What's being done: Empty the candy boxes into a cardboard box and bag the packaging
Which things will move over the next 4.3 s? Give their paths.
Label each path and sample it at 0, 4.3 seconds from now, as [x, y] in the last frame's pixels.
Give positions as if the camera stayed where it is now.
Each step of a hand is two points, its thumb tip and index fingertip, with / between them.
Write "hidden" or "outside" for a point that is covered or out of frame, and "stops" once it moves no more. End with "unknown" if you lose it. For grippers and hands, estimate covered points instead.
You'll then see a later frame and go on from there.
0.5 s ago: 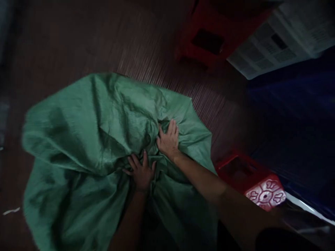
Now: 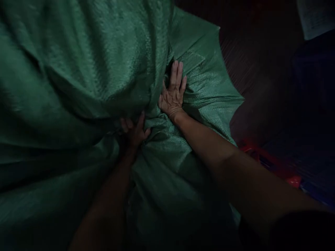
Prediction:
green woven sack: [120, 119] [136, 213]
left hand: [151, 129]/[138, 117] outside

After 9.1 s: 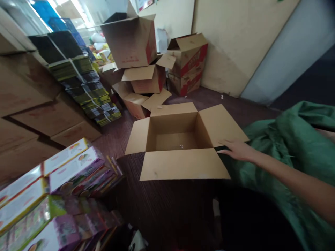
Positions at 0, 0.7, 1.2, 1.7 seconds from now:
open brown cardboard box: [177, 138] [169, 146] [163, 169] [154, 180]
right hand: [220, 151]/[213, 144] [168, 176]/[167, 176] [186, 206]/[177, 193] [167, 225]/[167, 218]

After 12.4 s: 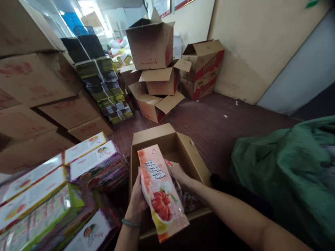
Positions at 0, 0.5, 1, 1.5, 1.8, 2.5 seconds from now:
orange and white candy box: [160, 192] [157, 185] [149, 173] [158, 172] [165, 166] [175, 164]
left hand: [146, 170]/[156, 168] [140, 173]/[144, 175] [128, 177]/[139, 167] [123, 172]/[135, 165] [130, 171]/[144, 165] [164, 192]/[162, 187]
right hand: [160, 162]/[164, 169] [176, 156]/[179, 164] [176, 158]/[172, 156] [177, 165]/[175, 149] [183, 152]/[180, 147] [198, 162]/[185, 167]

